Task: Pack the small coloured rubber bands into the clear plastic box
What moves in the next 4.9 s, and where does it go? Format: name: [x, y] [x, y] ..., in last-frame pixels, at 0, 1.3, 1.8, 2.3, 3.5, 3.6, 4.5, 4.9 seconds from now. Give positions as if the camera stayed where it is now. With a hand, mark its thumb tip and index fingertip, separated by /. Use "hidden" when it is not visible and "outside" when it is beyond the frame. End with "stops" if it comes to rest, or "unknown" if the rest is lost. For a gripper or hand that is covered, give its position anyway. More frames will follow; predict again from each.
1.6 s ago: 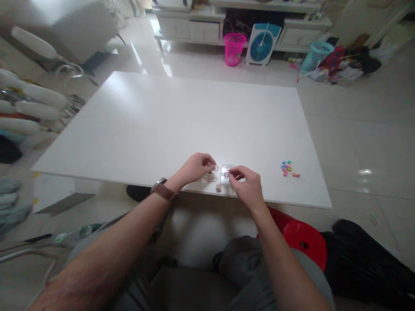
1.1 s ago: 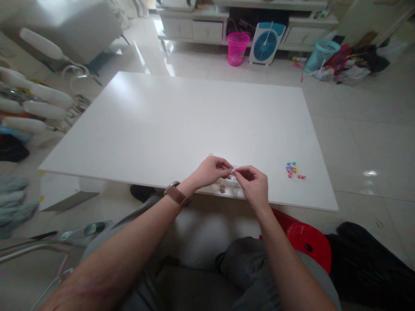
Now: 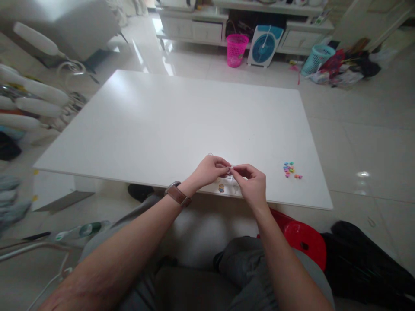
orange rubber band: hidden hidden hidden hidden [218, 162] [222, 165] [232, 169] hidden
left hand: [232, 171]/[232, 170] [197, 163]/[202, 162] [197, 170]/[201, 173] [201, 172]/[203, 175] [217, 161]/[218, 163] [220, 163]/[220, 165] [211, 154]/[213, 156] [200, 153]/[202, 153]

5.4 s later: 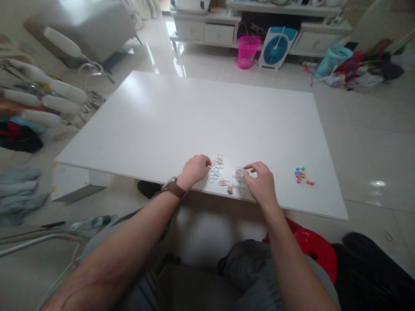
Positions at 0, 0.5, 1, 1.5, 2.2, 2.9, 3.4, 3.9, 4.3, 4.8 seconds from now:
left hand: [206, 166]/[210, 167] [202, 167]/[206, 168] [212, 156]/[212, 159] [218, 157]/[219, 158] [229, 160]/[227, 165] [226, 157]/[227, 155] [209, 153]/[210, 152] [209, 158]/[211, 158] [221, 166]/[224, 166] [220, 165]/[221, 166]
right hand: [245, 171]/[243, 171] [248, 171]/[246, 171] [250, 170]/[248, 170] [254, 170]/[251, 171] [253, 170]/[250, 169] [246, 171]/[244, 173] [241, 171]/[238, 171] [241, 172]/[237, 172] [246, 171]/[243, 173] [247, 171]/[245, 173]

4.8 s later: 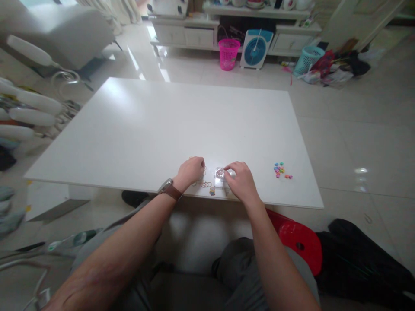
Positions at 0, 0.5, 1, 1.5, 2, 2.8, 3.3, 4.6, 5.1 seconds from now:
left hand: [202, 167]/[203, 169] [202, 169]/[203, 173] [204, 171]/[203, 174] [217, 169]/[218, 168] [202, 161]/[206, 159] [188, 171]/[192, 172] [193, 163]/[196, 163] [191, 163]/[192, 165] [190, 162]/[190, 164]
right hand: [225, 171]/[223, 173] [222, 173]/[220, 175] [222, 173]/[220, 175] [219, 171]/[218, 172] [230, 181]/[228, 181] stops

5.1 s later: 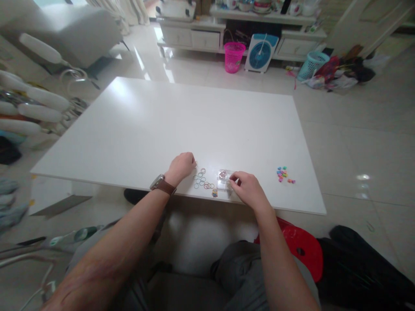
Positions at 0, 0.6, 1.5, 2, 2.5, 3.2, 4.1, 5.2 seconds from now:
left hand: [194, 163]/[194, 165] [192, 166]/[194, 166] [197, 171]/[197, 172] [197, 170]/[196, 174] [221, 177]/[224, 176] [204, 175]/[207, 178] [202, 174]/[203, 176] [222, 178]/[224, 178]
right hand: [232, 181]/[230, 183] [233, 181]/[230, 184] [232, 182]/[229, 185] [232, 182]/[230, 185] [223, 177]/[224, 176] [232, 184]/[229, 183] [232, 182]/[230, 183] [224, 178]/[223, 177]

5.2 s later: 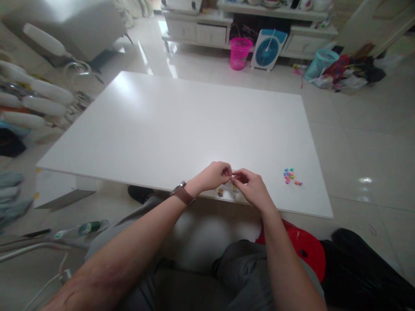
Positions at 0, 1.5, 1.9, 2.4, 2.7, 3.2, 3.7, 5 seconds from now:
left hand: [229, 178]/[231, 178] [197, 170]/[201, 165] [205, 173]/[209, 173] [206, 170]/[206, 173] [208, 169]/[209, 171] [208, 172]/[210, 175] [206, 172]/[207, 174] [201, 177]/[203, 179]
right hand: [232, 178]/[230, 177] [239, 183]/[237, 183] stops

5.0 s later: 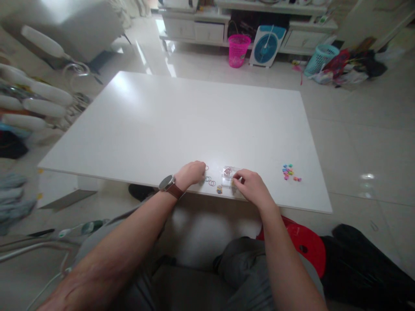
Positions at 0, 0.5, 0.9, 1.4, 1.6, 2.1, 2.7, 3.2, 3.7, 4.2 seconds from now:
red rubber band: [207, 168] [207, 168] [207, 168] [207, 168] [207, 168] [207, 168] [207, 168] [216, 170] [226, 172] [226, 173]
bunch of green rubber bands: [207, 179] [205, 179] [204, 179] [203, 180] [202, 180] hidden hidden [215, 174] hidden hidden
left hand: [200, 175]/[201, 177] [202, 174]/[202, 176] [207, 176]/[208, 176] [203, 176]/[203, 176] [200, 178]/[201, 177] [200, 179]/[200, 180] [214, 179]/[213, 180] [212, 175]/[212, 176] [224, 175]/[228, 174] [224, 176]/[229, 173]
right hand: [236, 180]/[234, 183] [236, 180]/[234, 183] [235, 180]/[234, 183] [236, 181]/[234, 183] [236, 181]/[233, 183] [235, 180]/[233, 183] [236, 179]/[234, 182] [236, 179]/[234, 182] [227, 174]/[226, 174] [227, 174]/[226, 174]

